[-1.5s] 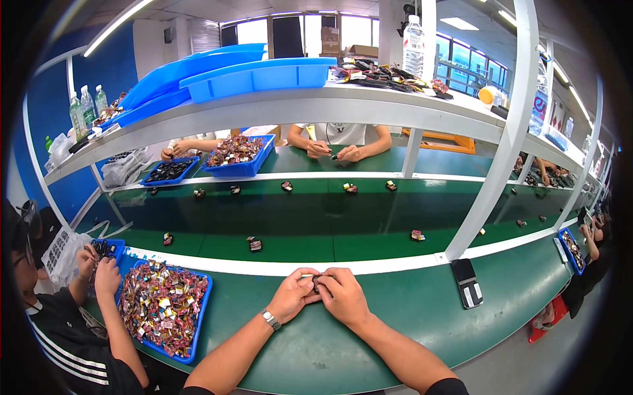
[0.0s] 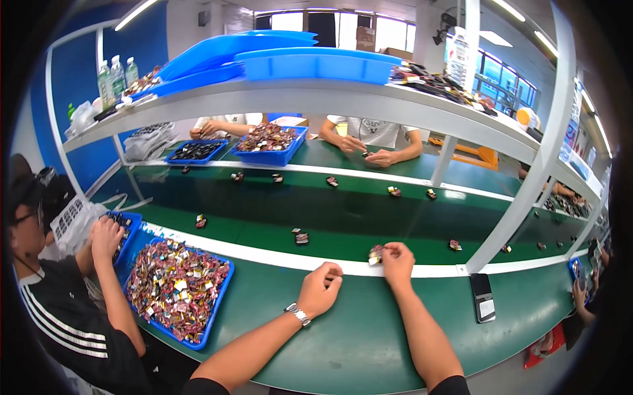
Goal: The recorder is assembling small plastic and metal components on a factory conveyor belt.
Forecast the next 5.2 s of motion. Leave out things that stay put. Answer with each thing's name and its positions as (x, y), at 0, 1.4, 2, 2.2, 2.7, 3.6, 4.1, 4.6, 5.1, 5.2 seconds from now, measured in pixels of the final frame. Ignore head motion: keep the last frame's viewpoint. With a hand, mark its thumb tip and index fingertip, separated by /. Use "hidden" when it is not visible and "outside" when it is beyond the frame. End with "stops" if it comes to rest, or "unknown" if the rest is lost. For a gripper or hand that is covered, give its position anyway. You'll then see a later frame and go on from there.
small black component with red wires: (376, 255) (421, 243) stops
small black component with red wires: (300, 237) (352, 260) (350, 290) (355, 291) (363, 289) (361, 289) (360, 291) (361, 293) (364, 288) (364, 288)
left hand: (341, 278)/(341, 271) (374, 344)/(376, 340) (335, 276)/(339, 277) (337, 280)/(344, 277) (339, 287)/(348, 274) (337, 288)/(344, 276) (339, 285)/(341, 282) (340, 284)/(346, 279) stops
right hand: (389, 250)/(389, 247) (367, 276)/(377, 260) (349, 298)/(349, 272) (351, 298)/(348, 276) (348, 293)/(348, 288) (347, 292)/(345, 288) (348, 290)/(344, 286) (347, 293)/(346, 290) (343, 292)/(342, 286) (343, 291)/(342, 285)

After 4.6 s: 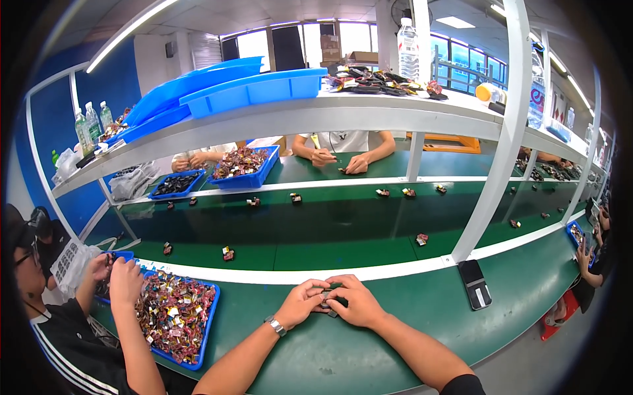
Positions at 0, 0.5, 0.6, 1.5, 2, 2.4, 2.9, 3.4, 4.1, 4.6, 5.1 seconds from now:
small black component with red wires: (328, 300) (328, 296) (328, 296) (328, 295) (327, 293) (326, 293) (326, 295) (329, 296) (363, 250) (370, 246) (370, 246)
small black component with red wires and yellow tape: (228, 254) (228, 254) (228, 254) (228, 254) (228, 254) (228, 254) (228, 254) (228, 254) (228, 254) (268, 254) (226, 235)
left hand: (323, 294)/(329, 288) (320, 293)/(326, 286) (319, 292)/(325, 286) (319, 294)/(321, 287) (316, 291)/(319, 283) (320, 291)/(324, 283) (321, 292)/(326, 285) (322, 291)/(324, 286) (310, 282)/(309, 281) (249, 315)/(249, 312) (171, 355)/(171, 351)
right hand: (330, 302)/(329, 299) (327, 301)/(325, 296) (327, 301)/(325, 295) (325, 301)/(320, 292) (324, 300)/(319, 291) (329, 294)/(329, 288) (329, 295)/(330, 289) (330, 292)/(330, 284) (366, 245)/(370, 239) (277, 260)/(292, 248) (307, 280)/(309, 264)

